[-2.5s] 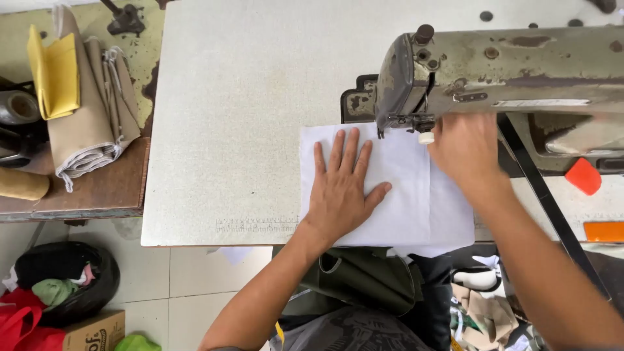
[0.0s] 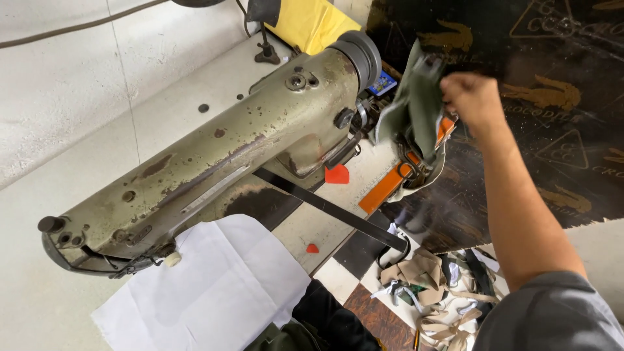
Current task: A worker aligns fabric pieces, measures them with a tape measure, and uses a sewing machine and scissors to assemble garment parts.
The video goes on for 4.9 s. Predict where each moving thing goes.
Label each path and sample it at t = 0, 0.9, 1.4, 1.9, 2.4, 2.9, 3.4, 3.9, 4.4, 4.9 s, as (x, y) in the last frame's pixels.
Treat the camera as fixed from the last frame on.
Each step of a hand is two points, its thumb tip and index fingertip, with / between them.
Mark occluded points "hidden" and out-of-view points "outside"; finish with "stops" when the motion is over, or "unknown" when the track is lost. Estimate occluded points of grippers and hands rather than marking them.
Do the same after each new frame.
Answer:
small olive green pocket facing piece: (424, 102) (429, 106) (435, 34) (463, 122) (332, 241) (240, 290) (208, 332) (280, 290) (432, 81) (432, 81)
small olive green pocket facing piece: (398, 112) (406, 119) (406, 119) (406, 119) (406, 119) (406, 119) (406, 119) (423, 102) (502, 174) (206, 331)
right hand: (444, 81)/(448, 77) (432, 118)/(432, 117) (466, 7)/(467, 40) (451, 135)/(458, 142) (310, 243)/(279, 220) (238, 344)/(225, 336) (361, 183)/(356, 179) (385, 84)/(377, 79) (545, 158)/(546, 157) (275, 292)/(260, 292)

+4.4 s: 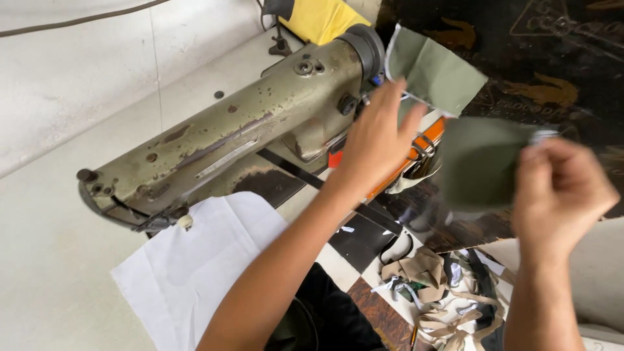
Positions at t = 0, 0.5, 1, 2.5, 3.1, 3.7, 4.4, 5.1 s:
olive green trouser panel with white pocket lining: (200, 273) (200, 273) (200, 273) (200, 273) (200, 273) (200, 273) (200, 273) (217, 285)
small olive green pocket facing piece: (487, 164) (198, 291) (181, 294) (198, 294) (205, 293) (202, 294) (205, 293) (197, 261)
large metal tailor's scissors: (423, 143) (423, 143) hidden (416, 149) (317, 277) (328, 238) (299, 174) (299, 174)
left hand: (425, 113)/(404, 85) (167, 291)/(167, 281) (111, 341)/(103, 329) (251, 285)/(251, 284) (247, 293)/(247, 292) (247, 277)/(244, 266) (235, 291)/(226, 280) (167, 261)/(163, 257)
right hand: (532, 150)/(533, 149) (265, 265)/(251, 262) (242, 237)/(230, 234) (423, 167)/(420, 140) (347, 297)/(329, 263) (353, 260)/(333, 229) (263, 248)/(248, 227) (204, 225)/(206, 216)

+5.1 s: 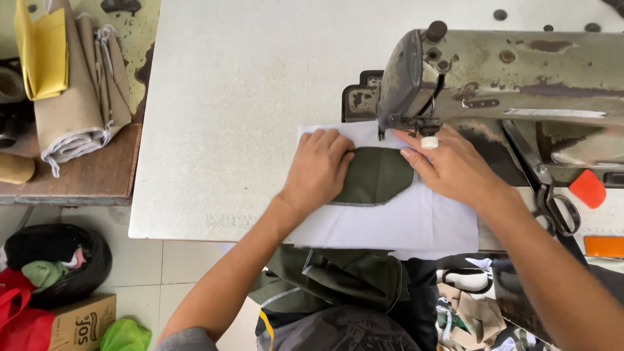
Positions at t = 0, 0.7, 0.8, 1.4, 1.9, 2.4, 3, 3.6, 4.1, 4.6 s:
olive green trouser panel with white pocket lining: (390, 219) (366, 224) (365, 223) (354, 228) (352, 225) (352, 221) (354, 220) (353, 222) (382, 210) (376, 209)
small olive green pocket facing piece: (366, 176) (356, 175) (355, 173) (346, 175) (344, 173) (346, 170) (343, 171) (343, 170) (323, 159) (323, 160)
left hand: (350, 159)/(349, 153) (333, 159)/(330, 158) (333, 159)/(330, 157) (302, 173)/(290, 169) (295, 166)/(284, 137) (297, 162)/(284, 139) (293, 166)/(287, 134) (293, 160)/(293, 136) (368, 178)/(373, 157) (367, 178)/(374, 155)
right hand: (411, 155)/(415, 147) (398, 185)/(396, 163) (393, 183)/(391, 161) (387, 190)/(389, 169) (388, 188)/(392, 168) (393, 181)/(396, 166) (388, 186)/(394, 167) (386, 184)/(390, 166) (409, 152)/(442, 152) (415, 139)/(433, 145)

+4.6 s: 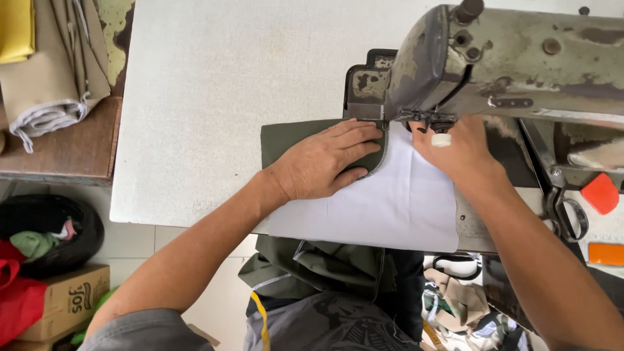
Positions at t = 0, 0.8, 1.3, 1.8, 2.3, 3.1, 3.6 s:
olive green trouser panel with white pocket lining: (375, 205) (371, 208) (372, 214) (391, 208) (441, 186) (451, 187) (456, 177)
small olive green pocket facing piece: (322, 151) (325, 156) (326, 145) (330, 136) (342, 159) (353, 151) (355, 150)
left hand: (368, 174)/(378, 149) (351, 182)/(372, 172) (348, 173)/(375, 167) (361, 160)/(384, 139) (383, 154)/(375, 110) (388, 148)/(382, 111) (369, 206)/(375, 156)
right hand: (422, 132)/(440, 140) (394, 263)/(419, 233) (391, 281)/(385, 280) (455, 264)/(445, 271) (548, 131)/(552, 163) (390, 224)/(371, 206) (386, 227)/(371, 210)

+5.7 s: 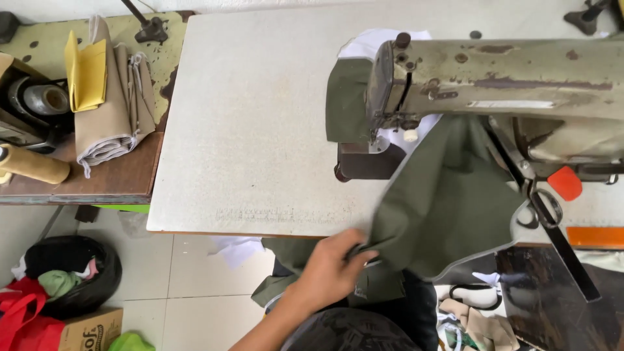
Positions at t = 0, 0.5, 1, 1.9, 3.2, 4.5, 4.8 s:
olive green trouser panel with white pocket lining: (439, 185) (287, 204) (239, 120) (205, 149) (207, 167) (240, 148) (245, 162)
small olive green pocket facing piece: (348, 100) (346, 112) (393, 167) (301, 220) (393, 219) (344, 227) (361, 237)
large metal tailor's scissors: (527, 174) (527, 174) (527, 174) (386, 240) (485, 184) stops
left hand: (375, 253)/(366, 252) (137, 187)/(154, 190) (353, 120)/(337, 86) (304, 205)/(294, 153) (227, 195)/(221, 180) (286, 129)/(284, 130) (327, 209)/(318, 216)

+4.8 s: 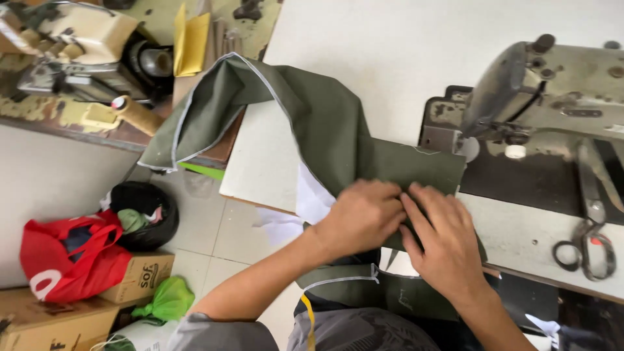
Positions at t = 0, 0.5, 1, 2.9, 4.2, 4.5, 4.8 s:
olive green trouser panel with white pocket lining: (327, 146) (327, 156) (302, 158) (300, 197) (339, 177) (337, 177) (347, 134)
small olive green pocket facing piece: (434, 244) (424, 239) (385, 214) (384, 224) hidden (423, 234) (396, 213)
left hand: (404, 209)/(391, 214) (260, 71)/(246, 94) (155, 166)/(154, 165) (158, 294)/(155, 282) (237, 143)/(231, 143) (278, 131)/(260, 105) (328, 67)/(324, 35)
right hand: (405, 223)/(404, 195) (410, 227)/(404, 213) (382, 196)/(379, 181) (383, 238)/(359, 200) unknown

